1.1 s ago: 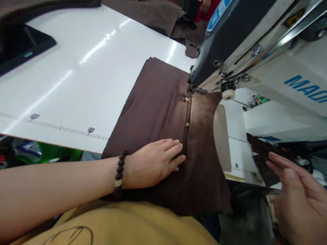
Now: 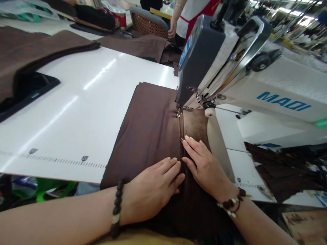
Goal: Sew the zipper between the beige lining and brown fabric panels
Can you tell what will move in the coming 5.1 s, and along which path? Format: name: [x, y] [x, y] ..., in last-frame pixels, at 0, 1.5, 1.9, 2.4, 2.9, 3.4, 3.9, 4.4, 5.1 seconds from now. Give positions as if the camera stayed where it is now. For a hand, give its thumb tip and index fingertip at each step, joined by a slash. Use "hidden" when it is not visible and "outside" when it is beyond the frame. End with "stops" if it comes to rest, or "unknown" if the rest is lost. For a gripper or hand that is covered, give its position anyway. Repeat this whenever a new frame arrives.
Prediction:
brown fabric panel with zipper: [165, 146] [164, 134] [163, 125] [164, 117] stops
beige lining piece: [218, 143] [215, 134] [214, 128] [216, 126] [216, 125] stops
left hand: [179, 187]/[184, 175] [175, 157]/[180, 150] [175, 146]/[179, 140] [175, 137]/[179, 133] [176, 140]/[178, 133] [176, 139]/[177, 130] [175, 143]/[178, 134] [175, 154]/[178, 134] [178, 153]/[181, 134]
right hand: [186, 156]/[182, 142] [182, 135]/[180, 123] [181, 127]/[180, 115] [182, 120]/[179, 117] [186, 123]/[181, 118] [184, 125]/[181, 120] stops

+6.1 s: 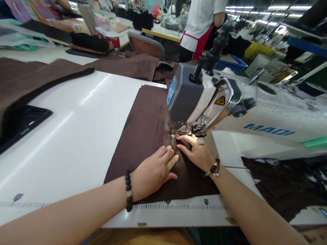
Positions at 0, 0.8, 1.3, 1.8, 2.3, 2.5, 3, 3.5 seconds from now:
brown fabric panel with zipper: [159, 141] [160, 135] [160, 135] [160, 132] [159, 127] stops
left hand: [177, 178]/[178, 156] [174, 170]/[177, 153] [177, 171]/[178, 149] [177, 168]/[178, 149] [176, 158]/[177, 143] [177, 157]/[177, 143] [177, 156]/[176, 142] [172, 153]/[175, 142]
right hand: [179, 145]/[177, 140] [178, 142]/[177, 137] [178, 142]/[176, 137] [179, 140]/[178, 140] [184, 137]/[178, 138] stops

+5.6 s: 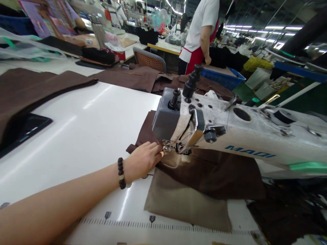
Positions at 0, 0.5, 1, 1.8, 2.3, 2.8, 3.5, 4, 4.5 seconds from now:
brown fabric panel with zipper: [197, 167] [195, 162] [196, 160] [196, 161] [193, 157] [191, 164] [190, 161] [190, 160] [184, 165]
beige lining piece: [186, 203] [186, 203] [187, 208] [184, 212] hidden hidden hidden hidden hidden
left hand: [161, 158]/[160, 158] [153, 151]/[157, 154] [163, 152]/[163, 151] [160, 155]/[164, 155] [164, 154]/[165, 158] [168, 165]/[165, 166] [165, 163]/[161, 164] [165, 159]/[160, 161] [165, 178]/[158, 164]

